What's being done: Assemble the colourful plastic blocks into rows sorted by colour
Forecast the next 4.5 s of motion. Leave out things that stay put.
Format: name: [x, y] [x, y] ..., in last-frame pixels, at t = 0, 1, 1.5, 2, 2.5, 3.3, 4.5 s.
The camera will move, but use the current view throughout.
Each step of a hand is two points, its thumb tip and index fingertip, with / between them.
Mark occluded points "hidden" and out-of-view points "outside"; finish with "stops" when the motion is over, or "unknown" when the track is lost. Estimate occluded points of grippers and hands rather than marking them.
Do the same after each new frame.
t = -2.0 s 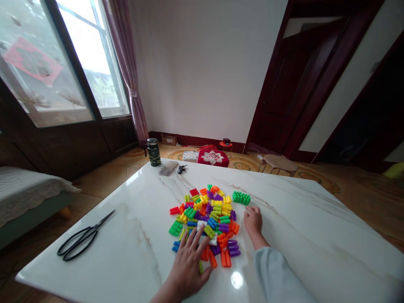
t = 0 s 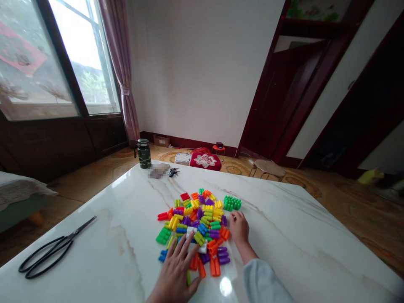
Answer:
green plastic block: [215, 226] [215, 226] [215, 226] [215, 226] [215, 226] [245, 219] [239, 208]
right hand: [232, 214]/[229, 215] [235, 219]/[227, 209] [234, 220]/[227, 210] [233, 218]/[227, 211] [219, 228]/[211, 222] [248, 219]/[245, 217] [239, 211]/[240, 208]

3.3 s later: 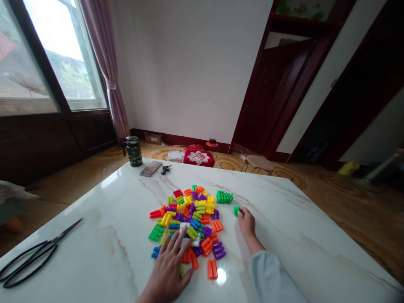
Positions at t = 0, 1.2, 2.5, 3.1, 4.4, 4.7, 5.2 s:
green plastic block: [237, 211] [231, 202] hidden hidden hidden hidden hidden
green plastic block: [194, 187] [194, 187] [194, 187] [194, 187] [194, 187] [201, 196] [202, 220]
left hand: [188, 263]/[193, 240] [187, 264]/[193, 239] [182, 217]/[185, 208] [182, 207]/[185, 199] [193, 189]/[197, 186] [200, 199]/[204, 194] [188, 270]/[190, 234]
right hand: [239, 212]/[237, 209] [231, 204]/[232, 201] [224, 232]/[221, 222] [224, 233]/[221, 222] [225, 234]/[221, 223] [225, 233]/[222, 222] [224, 230]/[224, 222]

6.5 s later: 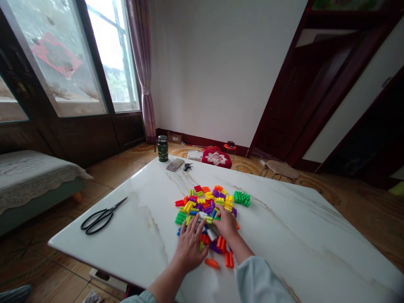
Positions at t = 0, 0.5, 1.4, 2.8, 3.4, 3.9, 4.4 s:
green plastic block: [218, 214] [246, 214] [238, 208] [234, 209] [242, 208] [241, 208] [240, 205]
right hand: [216, 221]/[214, 208] [250, 211]/[249, 212] [246, 213]/[245, 208] [240, 212]/[237, 210] [243, 210]/[240, 208] [244, 210]/[245, 209] [236, 211]/[234, 209]

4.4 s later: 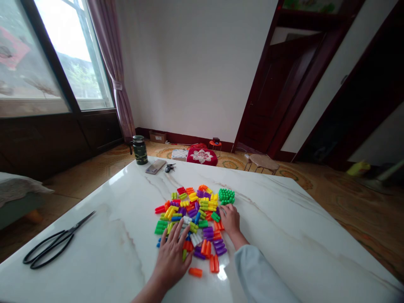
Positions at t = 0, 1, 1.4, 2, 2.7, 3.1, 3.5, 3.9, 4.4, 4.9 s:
green plastic block: [216, 217] [216, 217] [216, 217] [216, 215] [236, 207] stops
right hand: [222, 210]/[220, 207] [230, 206]/[229, 204] [230, 206]/[229, 203] [215, 218]/[216, 210] [238, 208]/[235, 205] [236, 202]/[235, 198] [235, 202]/[236, 202] [239, 202]/[237, 197] [235, 202]/[233, 200] [237, 199]/[235, 200]

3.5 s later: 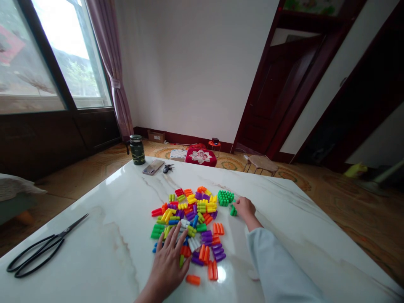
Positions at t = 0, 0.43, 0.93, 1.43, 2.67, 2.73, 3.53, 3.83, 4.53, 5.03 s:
wide green plastic block: [157, 231] [157, 231] [157, 231] [157, 231] [157, 231] [157, 231] [157, 231] [155, 233] [208, 257] [218, 254]
left hand: [184, 253]/[188, 230] [184, 253]/[188, 230] [183, 253]/[188, 230] [184, 253]/[188, 230] [184, 255]/[189, 230] [184, 256]/[188, 230] [182, 251]/[185, 235] [153, 240]/[169, 228] [203, 266]/[211, 251] [207, 278]/[215, 256]
right hand: [234, 204]/[235, 205] [239, 205]/[237, 200] [234, 205]/[232, 203] [236, 201]/[234, 202] [233, 210]/[235, 206] [231, 214]/[233, 211] [212, 251]/[218, 232] [211, 251]/[218, 233] [211, 268]/[215, 245] [218, 258]/[215, 252]

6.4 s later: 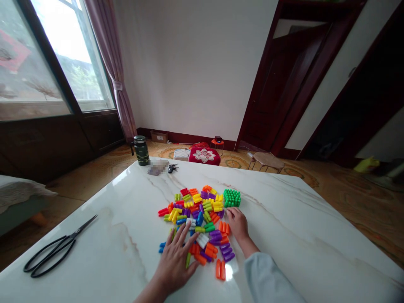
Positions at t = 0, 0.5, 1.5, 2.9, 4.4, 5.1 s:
green plastic block: [210, 227] [206, 229] [243, 214] hidden hidden hidden
left hand: [195, 259]/[199, 234] [195, 260]/[198, 237] [193, 258]/[198, 236] [194, 260]/[198, 237] [206, 208]/[212, 200] [211, 213]/[217, 201]
right hand: [229, 210]/[226, 211] [211, 231]/[205, 225] [244, 216]/[243, 213] [222, 245]/[227, 226] [217, 248]/[221, 228] [217, 248]/[221, 230]

